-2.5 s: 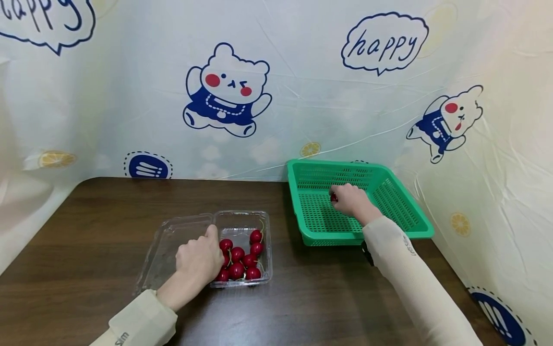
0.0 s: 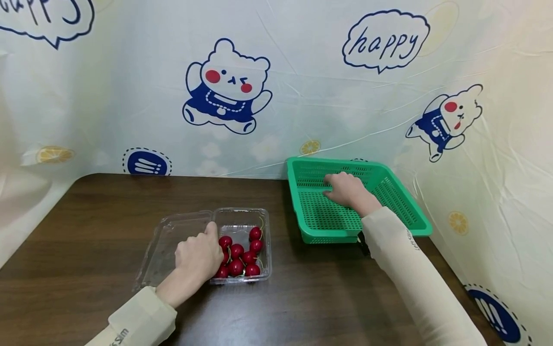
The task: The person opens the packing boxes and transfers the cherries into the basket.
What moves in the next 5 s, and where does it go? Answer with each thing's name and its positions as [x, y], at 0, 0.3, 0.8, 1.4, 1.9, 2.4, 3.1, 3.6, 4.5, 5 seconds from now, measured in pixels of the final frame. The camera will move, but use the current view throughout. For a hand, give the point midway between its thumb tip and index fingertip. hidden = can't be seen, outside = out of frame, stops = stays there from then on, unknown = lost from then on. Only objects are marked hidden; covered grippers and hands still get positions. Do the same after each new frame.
right hand: [315, 190] [308, 181] [293, 179] [263, 192] [245, 206] [239, 225] [241, 239] [239, 242] [235, 241] [232, 241]

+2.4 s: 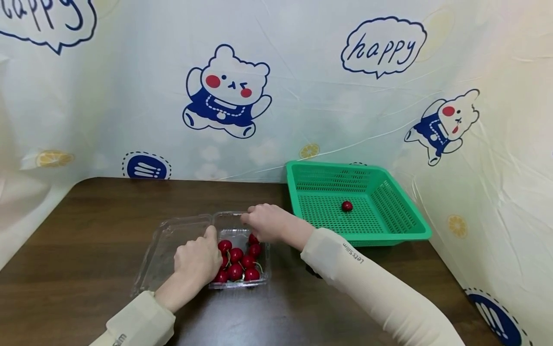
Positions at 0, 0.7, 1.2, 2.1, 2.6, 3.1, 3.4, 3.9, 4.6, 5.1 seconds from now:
red cherry: [253, 239] hidden hidden hidden hidden [239, 244] [239, 244] [243, 235] [246, 222] [256, 208]
right hand: [239, 229] [241, 242] [238, 246] [234, 245] [232, 245] [233, 244] [233, 244] [234, 240] [237, 225] [245, 213]

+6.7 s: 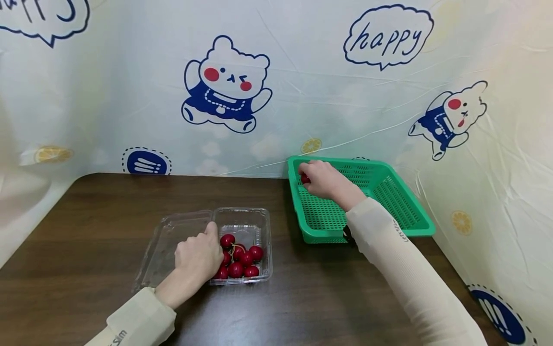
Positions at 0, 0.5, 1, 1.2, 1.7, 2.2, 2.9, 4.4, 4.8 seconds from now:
red cherry: [305, 179] [315, 182] [326, 185] [329, 187] [336, 196] [340, 202] [341, 205] stops
right hand: [295, 181] [305, 185] [317, 187] [320, 189] [328, 198] [333, 203] [333, 206] [333, 196] [331, 189]

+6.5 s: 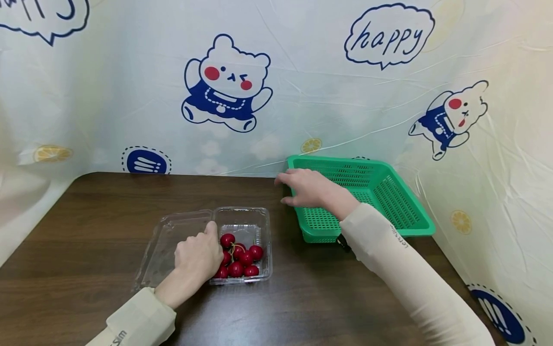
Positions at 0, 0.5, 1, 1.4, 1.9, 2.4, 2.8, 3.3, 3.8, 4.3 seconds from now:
right hand: [271, 194] [250, 220] [243, 245] [243, 253] [242, 256] [239, 254] stops

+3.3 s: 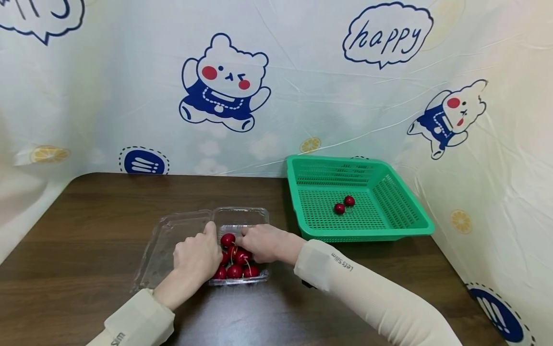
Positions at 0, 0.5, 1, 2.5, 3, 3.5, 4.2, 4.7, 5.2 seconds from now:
red cherry: hidden hidden hidden [253, 219] [261, 207] [278, 192] [304, 179] [318, 176] [334, 179]
right hand: [238, 253] [237, 253] [238, 251] [241, 224] [249, 213] [265, 198] [291, 184] [305, 181] [322, 184]

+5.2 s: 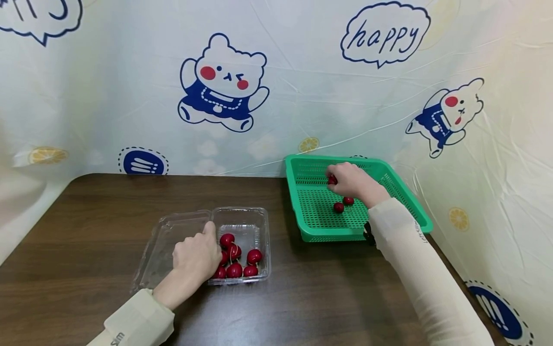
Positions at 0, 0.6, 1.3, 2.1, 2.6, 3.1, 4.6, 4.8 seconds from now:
red cherry: [333, 179] [346, 185] [352, 195] [351, 206] [350, 213] [361, 212] stops
right hand: [321, 184] [335, 189] [341, 202] [340, 208] [337, 206] [341, 204] [320, 180] [306, 180]

